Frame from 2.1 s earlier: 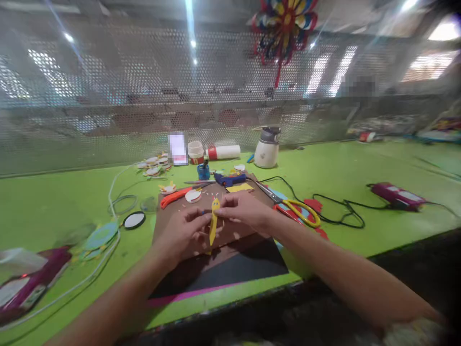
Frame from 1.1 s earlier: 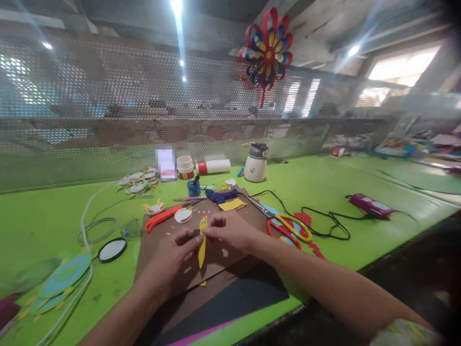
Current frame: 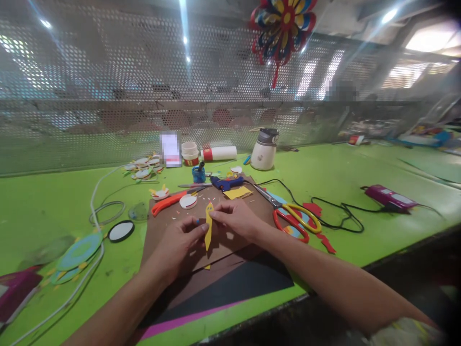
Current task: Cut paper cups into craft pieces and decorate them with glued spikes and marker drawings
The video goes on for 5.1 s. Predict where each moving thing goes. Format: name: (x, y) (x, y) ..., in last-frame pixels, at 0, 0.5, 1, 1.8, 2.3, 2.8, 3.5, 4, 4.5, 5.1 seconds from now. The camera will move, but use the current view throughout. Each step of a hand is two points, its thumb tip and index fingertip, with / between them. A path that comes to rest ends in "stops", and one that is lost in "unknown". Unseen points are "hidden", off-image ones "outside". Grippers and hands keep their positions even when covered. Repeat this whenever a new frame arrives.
yellow paper figure on brown paper strip: (209, 224) (209, 226) (198, 216) (192, 212) (190, 211) (187, 210) (189, 212) (186, 208) stops
blue hot glue gun: (225, 183) (225, 183) (225, 183) (225, 183) (222, 182) (241, 138) (236, 136) (235, 166) (224, 196) (221, 199)
yellow paper scrap with cut-out hole: (237, 193) (237, 193) (237, 193) (237, 193) (237, 193) (239, 180) (234, 164) (243, 214) (247, 237) (246, 243)
left hand: (215, 226)/(206, 229) (215, 227)/(205, 230) (204, 216)/(200, 217) (197, 212)/(194, 212) (196, 210)/(192, 209) (193, 209)/(186, 212) (194, 211)/(189, 213) (190, 209)/(189, 206) (189, 207)/(187, 206) (196, 205)/(199, 212)
right hand: (207, 215)/(214, 222) (206, 215)/(213, 223) (232, 182)/(233, 177) (239, 180)/(237, 175) (227, 186)/(225, 180) (238, 148)/(237, 142) (238, 135)/(236, 134) (237, 174)/(234, 182) (234, 213)/(233, 219) (231, 215)/(235, 223)

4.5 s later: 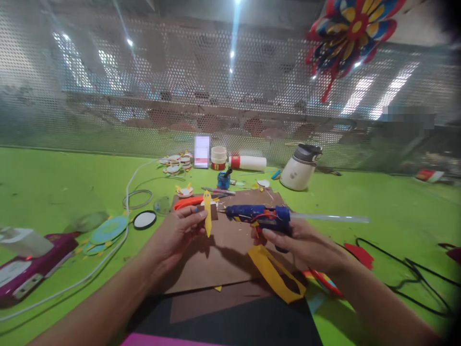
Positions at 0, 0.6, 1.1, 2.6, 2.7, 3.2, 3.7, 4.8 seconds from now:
yellow paper figure on brown paper strip: (208, 212) (209, 215) (212, 217) (212, 220) (212, 220) (213, 222) (203, 217) (214, 224)
blue hot glue gun: (261, 216) (257, 219) (255, 221) (257, 227) (257, 227) (257, 220) (265, 213) (262, 214)
yellow paper scrap with cut-out hole: (277, 274) (275, 281) (273, 287) (270, 288) (271, 289) (268, 285) (267, 282) (268, 286)
left hand: (211, 214)/(209, 212) (220, 215)/(220, 222) (221, 218)/(223, 224) (218, 221)/(225, 226) (217, 222)/(225, 229) (221, 223)/(226, 228) (209, 215)/(211, 216) (219, 225)/(213, 217)
right hand: (261, 235)/(257, 241) (257, 236)/(258, 246) (255, 235)/(264, 249) (258, 242)/(268, 255) (258, 242)/(266, 253) (257, 236)/(273, 250) (262, 224)/(260, 229) (267, 222)/(259, 210)

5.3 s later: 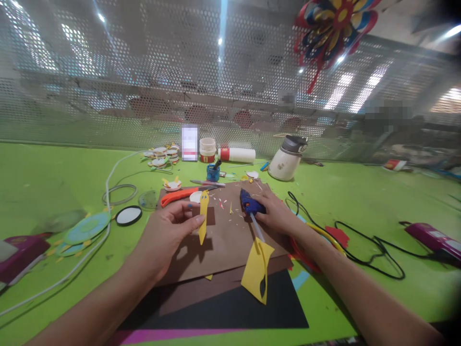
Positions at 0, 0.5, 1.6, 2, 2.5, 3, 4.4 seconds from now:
yellow paper figure on brown paper strip: (204, 215) (205, 216) (211, 225) (211, 225) (213, 225) (207, 215) (205, 217)
left hand: (209, 216)/(204, 209) (207, 216)/(205, 208) (213, 224)/(215, 219) (214, 223)/(214, 221) (214, 223)/(213, 212) (209, 218)/(203, 204) (209, 216)/(201, 207)
right hand: (255, 212)/(248, 201) (250, 210)/(247, 200) (206, 210)/(218, 216) (206, 211)/(216, 216) (207, 212)/(217, 213) (206, 214)/(216, 223) (194, 239)/(208, 241)

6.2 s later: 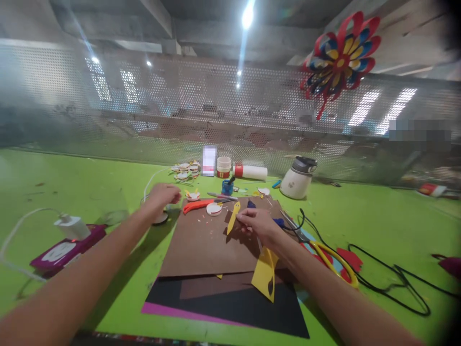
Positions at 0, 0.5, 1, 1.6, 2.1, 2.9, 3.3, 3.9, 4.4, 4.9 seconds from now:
yellow paper figure on brown paper strip: (233, 217) (229, 222) (243, 204) (233, 221) (232, 219) (230, 215) stops
white paper disc with yellow legs: (193, 196) (203, 199) (213, 202) (230, 223) (232, 221) (229, 217) stops
right hand: (233, 214)/(232, 215) (229, 218)/(228, 218) (244, 201)/(244, 207) (234, 216)/(240, 225) (236, 216)/(234, 222) (239, 211)/(243, 215) (235, 217)/(241, 225) (238, 217)/(243, 222) (242, 212)/(239, 220) (237, 218)/(233, 217)

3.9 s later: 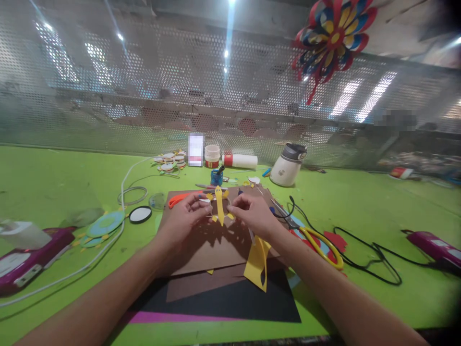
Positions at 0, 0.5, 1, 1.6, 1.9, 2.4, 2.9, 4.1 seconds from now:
yellow paper figure on brown paper strip: (220, 206) (217, 204) (220, 204) (218, 208) (220, 215) (219, 207) (218, 201) (201, 198)
large red and yellow handled scissors: (305, 236) (305, 236) (305, 236) (305, 236) (305, 236) (305, 236) (305, 236) (298, 243)
white paper disc with yellow legs: (220, 208) (220, 207) (220, 207) (217, 208) (217, 215) (211, 212) (202, 225) (202, 225)
left hand: (218, 207)/(210, 199) (216, 207)/(209, 201) (220, 215)/(213, 201) (219, 217)/(213, 202) (221, 224)/(216, 208) (212, 211)/(208, 206) (201, 196)/(197, 204) (204, 201)/(204, 197)
right hand: (228, 209)/(233, 213) (232, 203)/(229, 211) (228, 209)/(223, 209) (226, 216)/(226, 216) (229, 222)/(225, 226) (233, 216)/(230, 223) (230, 211)/(227, 219) (262, 209)/(262, 202)

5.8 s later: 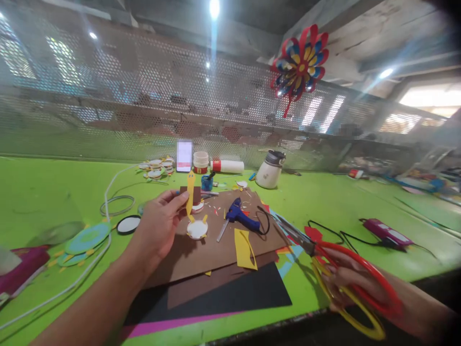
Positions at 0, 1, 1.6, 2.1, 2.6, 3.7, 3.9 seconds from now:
large red and yellow handled scissors: (323, 258) (237, 240) (239, 242) (239, 240) (240, 241) stops
right hand: (328, 268)/(309, 263) (234, 248)/(225, 236) (233, 250)/(225, 236) (236, 243)/(224, 237) (240, 246)/(226, 238) stops

